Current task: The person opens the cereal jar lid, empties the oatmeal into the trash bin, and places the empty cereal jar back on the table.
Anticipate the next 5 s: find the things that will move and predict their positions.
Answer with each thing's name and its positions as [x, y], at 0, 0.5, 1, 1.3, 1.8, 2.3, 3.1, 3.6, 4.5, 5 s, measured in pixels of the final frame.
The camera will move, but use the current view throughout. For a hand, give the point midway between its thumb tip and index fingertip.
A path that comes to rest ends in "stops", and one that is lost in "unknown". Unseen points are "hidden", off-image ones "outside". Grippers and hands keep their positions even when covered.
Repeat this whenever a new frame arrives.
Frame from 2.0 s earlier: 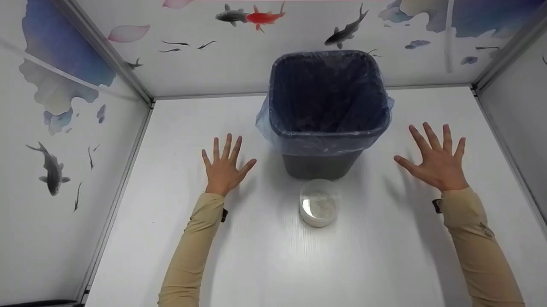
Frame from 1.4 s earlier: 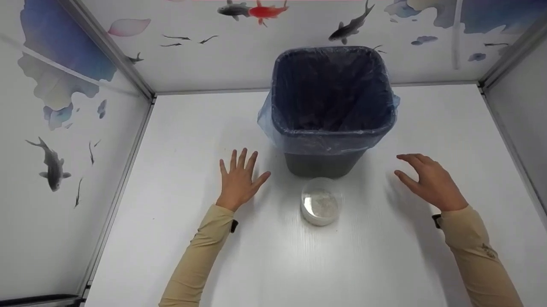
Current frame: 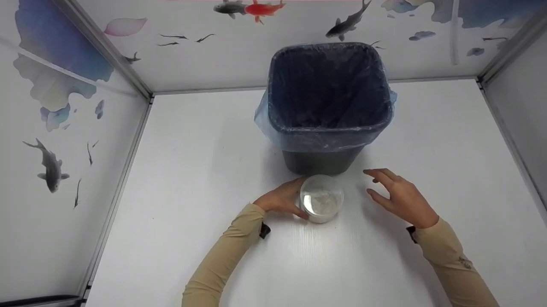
clear round jar lid: [323, 195] [324, 195] [330, 198] [332, 198] [336, 197] [339, 196] [336, 194] [335, 198] [333, 192] [334, 191]
oatmeal flakes: [320, 206] [320, 206] [319, 208] [315, 207] [311, 203] [313, 201] [312, 197] stops
left hand: [316, 198] [321, 200] [324, 200] [323, 200] [327, 196] [327, 198] [329, 195] [328, 198] [323, 194] [324, 192]
right hand: [369, 183] [368, 182] [365, 185] [359, 191] [338, 198] [334, 197] [331, 195] [331, 206] [334, 193] [330, 192]

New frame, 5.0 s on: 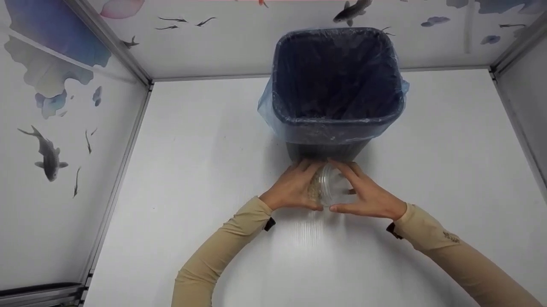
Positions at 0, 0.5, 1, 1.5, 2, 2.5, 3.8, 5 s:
clear plastic cereal jar: [318, 186] [317, 187] [315, 190] [312, 194] [312, 203] [316, 201] [305, 197] [275, 179]
clear round jar lid: [338, 184] [339, 185] [337, 190] [334, 197] [332, 207] [335, 201] [350, 195] [385, 171]
oatmeal flakes: [314, 189] [314, 190] [311, 193] [306, 196] [306, 204] [308, 202] [301, 200] [269, 183]
left hand: [328, 185] [327, 188] [327, 190] [326, 195] [327, 205] [325, 198] [306, 196] [274, 181]
right hand: [334, 185] [331, 188] [333, 201] [333, 211] [334, 222] [337, 200] [346, 200] [381, 174]

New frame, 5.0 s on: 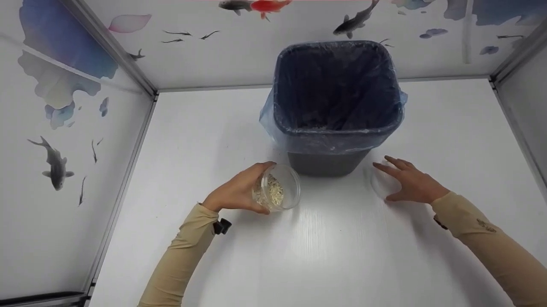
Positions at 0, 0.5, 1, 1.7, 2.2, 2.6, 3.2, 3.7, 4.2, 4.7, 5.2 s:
clear plastic cereal jar: [276, 188] [275, 189] [277, 190] [273, 190] [270, 188] [267, 187] [248, 169] [227, 133] [228, 111] [238, 96] [248, 80]
clear round jar lid: [386, 181] [396, 180] stops
oatmeal flakes: [271, 193] [270, 193] [271, 194] [268, 194] [265, 192] [262, 191] [244, 173] [222, 137] [223, 116] [230, 102] [240, 89]
left hand: [276, 190] [276, 190] [277, 191] [273, 191] [271, 189] [268, 188] [250, 171] [227, 136] [231, 113] [239, 99] [252, 83]
right hand: [383, 184] [390, 183] [393, 178] [422, 128] [413, 89] [397, 90] stops

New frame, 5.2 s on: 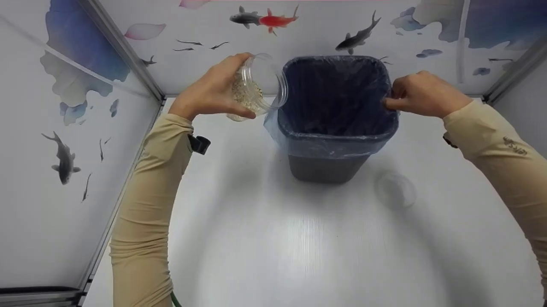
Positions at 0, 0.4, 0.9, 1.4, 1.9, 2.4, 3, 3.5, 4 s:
clear plastic cereal jar: [256, 86] [266, 80] [270, 75] [278, 72] [280, 70] [281, 70] [282, 70] [286, 70] [288, 71]
oatmeal flakes: [247, 94] [257, 87] [265, 82] [275, 81] [280, 82] [281, 82] [283, 83] [286, 83] [287, 85]
left hand: [259, 89] [271, 82] [280, 77] [289, 74] [292, 75] stops

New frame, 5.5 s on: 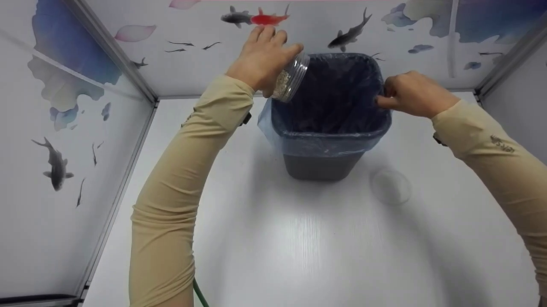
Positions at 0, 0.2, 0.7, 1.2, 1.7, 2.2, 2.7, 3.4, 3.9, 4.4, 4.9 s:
oatmeal flakes: [281, 84] [282, 84] [283, 85] [284, 85] [285, 85] [285, 86] [286, 88] [288, 87] [293, 96] [289, 92] [288, 91]
left hand: [287, 74] [287, 73] [287, 73] [287, 73] [288, 74] [289, 74] [291, 74] [297, 65] [297, 66] [295, 68] [295, 70]

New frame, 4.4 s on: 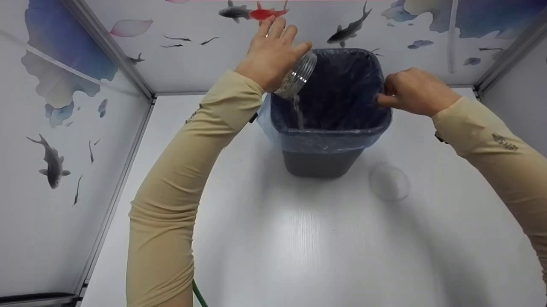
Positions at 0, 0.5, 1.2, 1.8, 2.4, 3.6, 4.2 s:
left hand: [295, 63] [294, 66] [296, 65] [297, 65] [302, 65] [305, 64] [309, 64]

